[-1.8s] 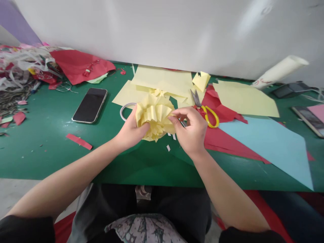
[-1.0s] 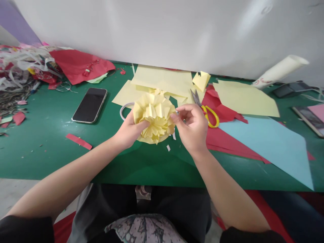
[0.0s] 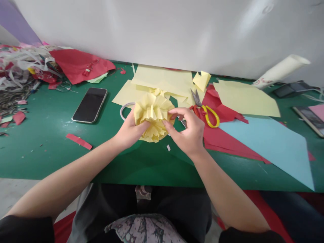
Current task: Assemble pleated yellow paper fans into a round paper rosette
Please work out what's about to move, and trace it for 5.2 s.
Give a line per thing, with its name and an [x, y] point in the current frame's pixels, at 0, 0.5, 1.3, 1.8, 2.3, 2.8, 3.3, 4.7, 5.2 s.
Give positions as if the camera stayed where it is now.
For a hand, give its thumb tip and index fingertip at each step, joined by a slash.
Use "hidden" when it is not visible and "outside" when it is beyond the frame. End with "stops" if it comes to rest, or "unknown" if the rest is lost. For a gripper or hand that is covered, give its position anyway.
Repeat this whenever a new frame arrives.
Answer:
pleated yellow paper rosette: [154, 118] [154, 118] [154, 118] [155, 119] [155, 121] [154, 127] [153, 124] [160, 121] [158, 116]
left hand: [152, 121]/[152, 108] [150, 122]/[152, 107] [153, 121]/[152, 108] [154, 122]/[153, 108] [155, 121]/[154, 107] [155, 119]/[158, 115] [153, 126]/[158, 114] [152, 126]/[152, 120] [150, 119]/[146, 109]
right hand: [165, 120]/[168, 115] [172, 118]/[171, 113] [167, 118]/[165, 120] [169, 117]/[172, 117] [171, 117]/[173, 117] [153, 135]/[153, 117] [157, 135]/[152, 112] [160, 127]/[159, 122] [162, 125]/[169, 113]

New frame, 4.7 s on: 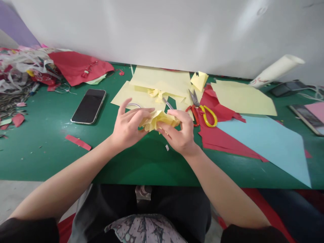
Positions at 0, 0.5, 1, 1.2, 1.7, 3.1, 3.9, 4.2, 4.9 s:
pleated yellow paper rosette: [158, 121] [156, 116] [157, 116] [156, 129] [154, 133] [151, 130] [151, 131] [152, 130] [154, 128]
left hand: [151, 127]/[151, 120] [148, 120]/[145, 110] [151, 120]/[142, 103] [151, 119]/[145, 107] [149, 122]/[147, 120] [133, 120]/[149, 109] [137, 123]/[144, 126] [139, 125]/[145, 126] [141, 124]/[145, 125]
right hand: [158, 127]/[157, 122] [161, 125]/[167, 113] [165, 119]/[169, 110] [163, 116]/[165, 114] [161, 134]/[163, 132] [168, 122]/[163, 113] [165, 129]/[158, 132] [164, 130]/[159, 134] [168, 127]/[163, 132]

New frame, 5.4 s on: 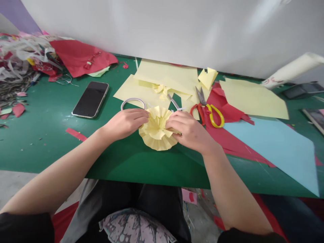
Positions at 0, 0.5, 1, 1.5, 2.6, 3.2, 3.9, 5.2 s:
pleated yellow paper rosette: [158, 128] [158, 129] [157, 127] [160, 124] [160, 124] [163, 123] [163, 133] [165, 121]
left hand: [144, 121]/[148, 123] [144, 123]/[149, 124] [142, 119]/[146, 122] [141, 117]/[144, 120] [147, 123]/[146, 126] [152, 128]/[150, 116] [144, 128]/[146, 138] [146, 121]/[145, 114]
right hand: [173, 128]/[166, 132] [171, 131]/[168, 134] [170, 126]/[169, 131] [177, 121]/[177, 131] [168, 139]/[171, 118] [173, 124]/[181, 101] [177, 140]/[178, 143] [176, 128]/[177, 124]

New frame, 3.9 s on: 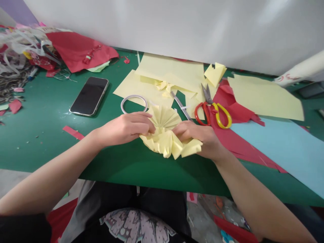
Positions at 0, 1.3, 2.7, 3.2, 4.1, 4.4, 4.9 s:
pleated yellow paper rosette: [165, 134] [168, 121] [162, 133] [164, 128] [163, 127] [159, 128] [159, 127]
left hand: [145, 128]/[146, 139] [147, 121]/[146, 112] [138, 129]/[153, 133] [145, 128]/[153, 117] [146, 126]/[149, 108] [139, 129]/[147, 113] [145, 120]/[148, 109]
right hand: [180, 142]/[181, 145] [179, 129]/[181, 124] [175, 142]/[175, 143] [175, 135]/[174, 125] [178, 127]/[181, 108] [173, 133]/[173, 120] [177, 127]/[172, 118]

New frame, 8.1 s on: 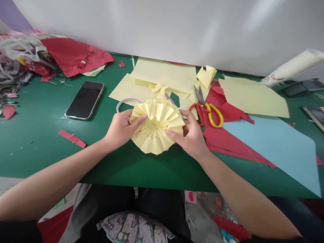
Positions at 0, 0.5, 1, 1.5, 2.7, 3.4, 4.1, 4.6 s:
pleated yellow paper rosette: [156, 125] [157, 125] [153, 137] [154, 147] [161, 115] [161, 113] [161, 122] [161, 126]
left hand: [145, 116]/[138, 123] [139, 113]/[124, 125] [150, 124]/[146, 120] [151, 126]/[148, 131] [147, 116]/[149, 119] [146, 115]/[149, 121] [148, 127]/[147, 129] [143, 114]/[144, 128]
right hand: [166, 131]/[176, 113] [169, 125]/[170, 123] [166, 128]/[170, 131] [162, 134]/[165, 134] [167, 125]/[167, 122] [168, 125]/[168, 121] [170, 126]/[168, 122] [177, 126]/[169, 127]

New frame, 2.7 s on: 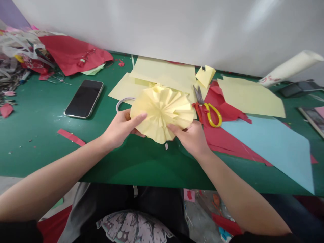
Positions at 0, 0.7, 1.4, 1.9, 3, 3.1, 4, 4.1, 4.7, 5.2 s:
pleated yellow paper rosette: [161, 114] [160, 112] [160, 122] [161, 125] [162, 120] [162, 123] [161, 131] [162, 127] [163, 132] [163, 127]
left hand: [147, 115]/[149, 118] [146, 115]/[148, 120] [147, 126]/[146, 128] [143, 113]/[144, 127] [147, 116]/[149, 114] [147, 121]/[147, 114] [147, 126]/[159, 119] [145, 126]/[159, 119] [154, 143]/[177, 138] [141, 111]/[145, 104]
right hand: [167, 124]/[167, 122] [167, 124]/[167, 120] [169, 125]/[167, 121] [176, 125]/[169, 126] [169, 128]/[172, 118] [170, 126]/[174, 120] [165, 140]/[168, 111] [170, 132]/[166, 115] [173, 131]/[173, 120] [177, 128]/[174, 129]

